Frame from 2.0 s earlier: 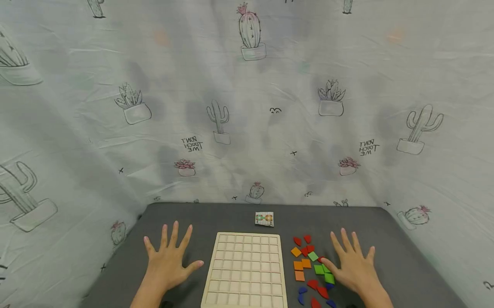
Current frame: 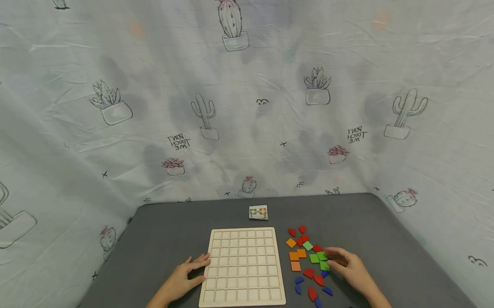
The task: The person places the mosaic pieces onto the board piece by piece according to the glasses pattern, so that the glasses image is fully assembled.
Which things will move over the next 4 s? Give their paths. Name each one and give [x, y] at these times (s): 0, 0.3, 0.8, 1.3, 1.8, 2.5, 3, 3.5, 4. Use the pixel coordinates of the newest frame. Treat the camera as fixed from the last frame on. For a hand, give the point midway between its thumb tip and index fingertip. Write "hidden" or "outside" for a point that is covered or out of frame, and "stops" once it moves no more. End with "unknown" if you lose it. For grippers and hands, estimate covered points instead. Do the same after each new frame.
red quarter-circle tile: [317, 248] [317, 248] [317, 248] [315, 248] [316, 246] [312, 243] [290, 241] [276, 237] [271, 237]
right hand: [324, 256] [321, 252] [314, 251] [312, 250] [313, 247] [311, 242] [288, 237] [274, 236] [268, 236]

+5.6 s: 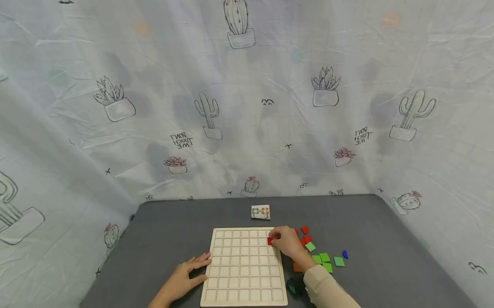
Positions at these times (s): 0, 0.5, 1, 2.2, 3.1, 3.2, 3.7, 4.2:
orange square tile: [304, 255] [304, 255] [304, 255] [304, 254] [289, 242] [284, 241] [264, 242] [263, 242]
right hand: [268, 242] [272, 239] [296, 247] [301, 258] [284, 244] [280, 243] [262, 243] [259, 245]

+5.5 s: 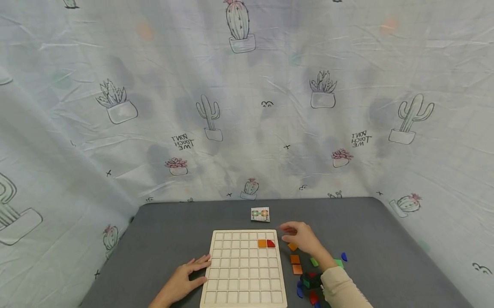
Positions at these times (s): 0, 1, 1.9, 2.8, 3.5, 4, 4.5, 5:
red quarter-circle tile: [307, 240] [307, 240] [306, 239] [297, 239] [273, 239] [262, 239] [254, 242] [253, 243]
right hand: [279, 235] [306, 242] [302, 244] [292, 237] [268, 236] [258, 237] [252, 242] [251, 243]

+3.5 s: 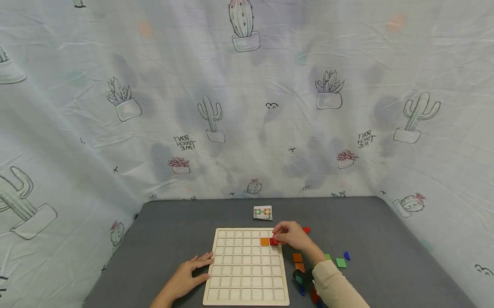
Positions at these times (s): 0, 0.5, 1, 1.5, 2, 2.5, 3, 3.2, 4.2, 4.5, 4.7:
red quarter-circle tile: [276, 240] [265, 240] [257, 243] stops
right hand: [271, 237] [261, 238] [255, 242] [254, 243] [254, 245] [262, 237] [292, 236] [302, 239] [298, 260] stops

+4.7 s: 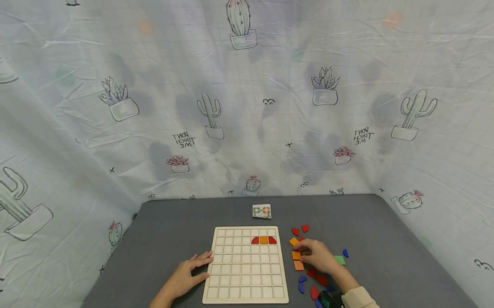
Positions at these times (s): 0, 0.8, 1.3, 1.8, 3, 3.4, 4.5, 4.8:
orange square tile: [296, 255] [297, 256] [292, 248] [266, 244] [255, 248] stops
right hand: [294, 257] [295, 260] [290, 248] [263, 243] [254, 249] [256, 246] [294, 246] [302, 245]

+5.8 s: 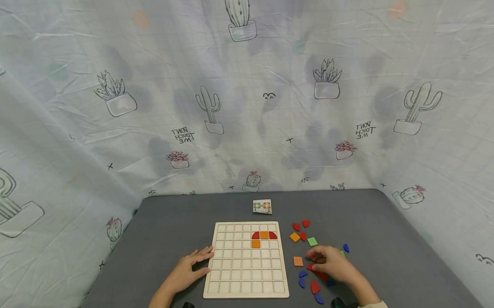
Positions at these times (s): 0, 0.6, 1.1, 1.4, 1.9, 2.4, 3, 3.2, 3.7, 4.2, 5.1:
red quarter-circle tile: [311, 267] [311, 267] [310, 265] [309, 260] [298, 253] [267, 254] [258, 252] stops
right hand: [307, 267] [307, 273] [307, 270] [304, 265] [292, 255] [263, 254] [254, 252] [253, 253] [252, 254] [252, 254] [274, 246]

